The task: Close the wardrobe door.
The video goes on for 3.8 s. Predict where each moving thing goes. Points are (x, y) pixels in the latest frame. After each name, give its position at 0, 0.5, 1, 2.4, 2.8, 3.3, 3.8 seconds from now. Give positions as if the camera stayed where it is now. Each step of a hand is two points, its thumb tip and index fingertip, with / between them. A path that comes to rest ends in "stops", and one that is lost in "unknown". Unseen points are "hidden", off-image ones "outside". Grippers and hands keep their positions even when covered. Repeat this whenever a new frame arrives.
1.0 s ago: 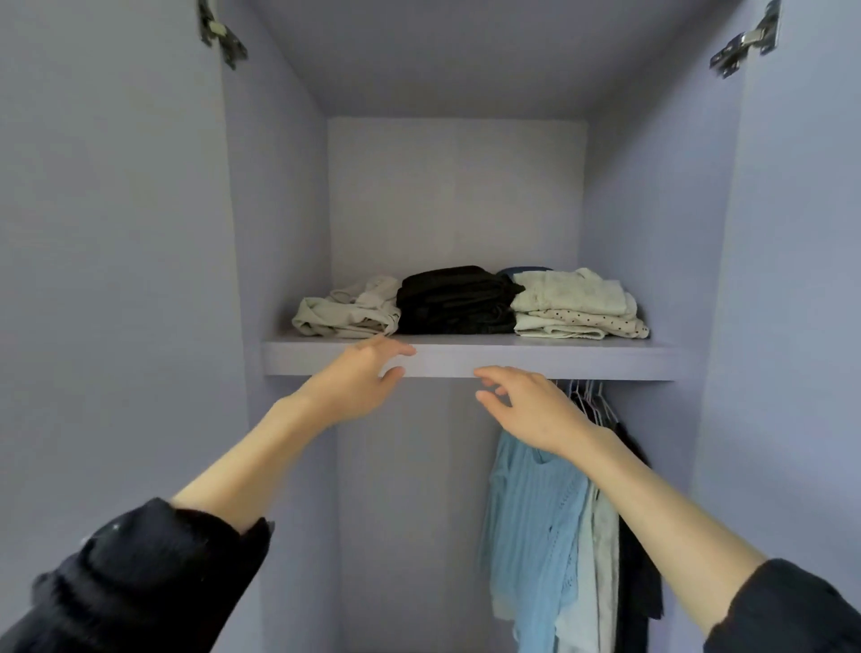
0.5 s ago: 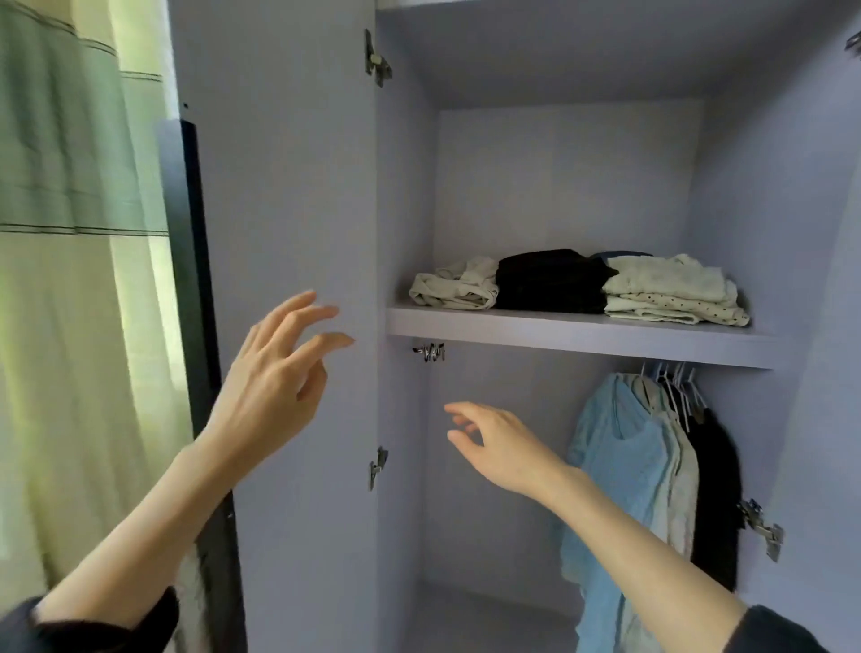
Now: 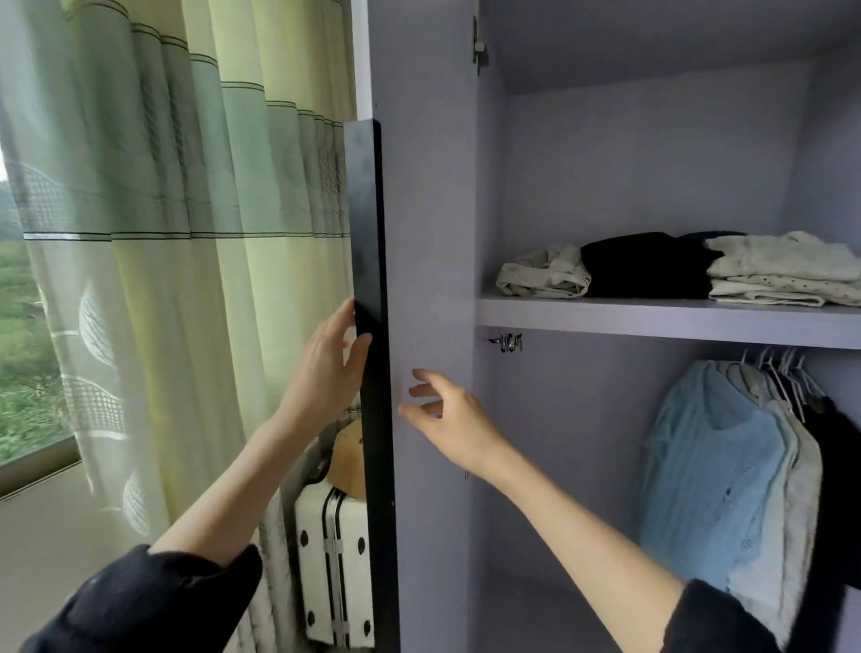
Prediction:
wardrobe door with long black handle: (424, 323) (524, 332) (567, 293) (617, 339) stops
left hand: (366, 332)/(370, 302) (572, 349)/(584, 295) (623, 345)/(670, 303) (846, 473)/(853, 424) outside outside (767, 394)/(712, 324)
right hand: (397, 400)/(408, 365) (583, 385)/(585, 364) (682, 363)/(693, 327) outside outside outside (804, 397)/(781, 355)

